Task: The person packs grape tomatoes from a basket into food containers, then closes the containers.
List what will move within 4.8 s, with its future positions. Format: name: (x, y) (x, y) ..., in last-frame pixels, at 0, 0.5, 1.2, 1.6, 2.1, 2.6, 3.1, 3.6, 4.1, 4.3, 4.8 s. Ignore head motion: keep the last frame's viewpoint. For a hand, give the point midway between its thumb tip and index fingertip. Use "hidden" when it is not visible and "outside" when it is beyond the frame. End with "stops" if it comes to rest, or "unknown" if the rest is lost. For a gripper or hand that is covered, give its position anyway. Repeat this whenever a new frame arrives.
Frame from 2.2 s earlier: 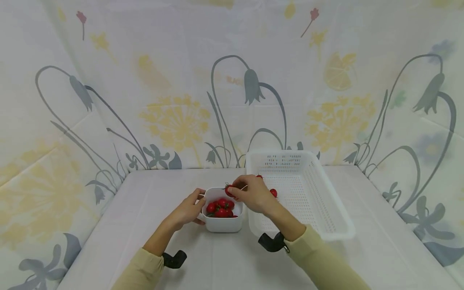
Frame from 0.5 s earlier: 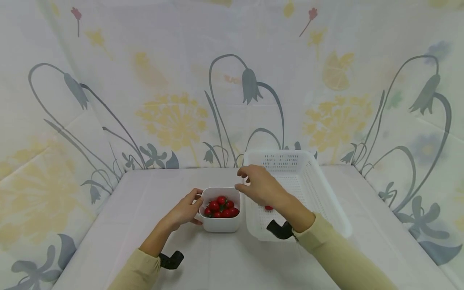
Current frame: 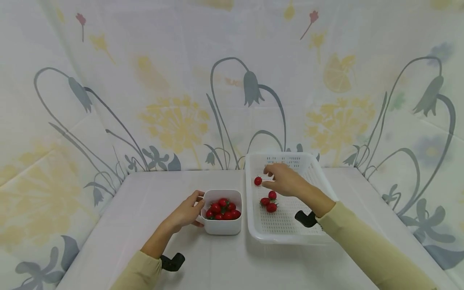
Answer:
red grape tomato: (273, 195) (273, 195) (273, 193) (265, 179) (236, 185) (219, 200) (210, 212) hidden hidden hidden hidden
right hand: (265, 180) (273, 187) (273, 192) (267, 178) (239, 185) (221, 199) (215, 210) (220, 206) (254, 191) (264, 192) (272, 206)

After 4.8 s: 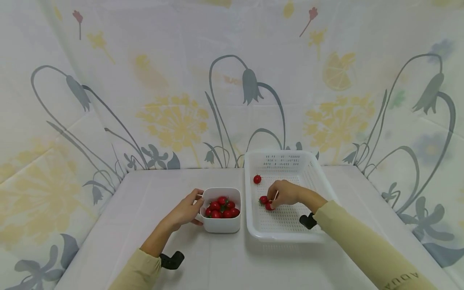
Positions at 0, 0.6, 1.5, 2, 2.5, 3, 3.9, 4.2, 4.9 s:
red grape tomato: (270, 205) (268, 205) (220, 198) (213, 207) hidden hidden hidden hidden hidden
red grape tomato: (263, 200) (263, 200) (263, 200) (263, 200) (263, 200) (263, 200) (275, 204) (267, 193) (236, 191)
right hand: (271, 204) (270, 206) (224, 198) (215, 212) (231, 201) (268, 199) (275, 206) (269, 196) (238, 192)

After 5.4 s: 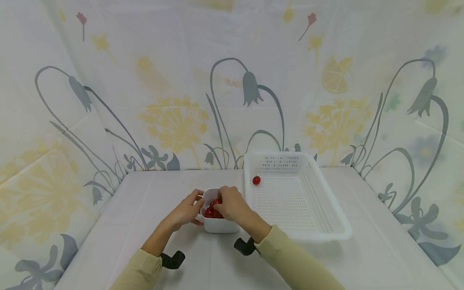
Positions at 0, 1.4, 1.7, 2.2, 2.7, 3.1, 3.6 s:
red grape tomato: (256, 180) (256, 180) (257, 180) (256, 181) (257, 181) (256, 171) hidden
right hand: (219, 203) (257, 179) (262, 179) (258, 179) (256, 180) (255, 171) unknown

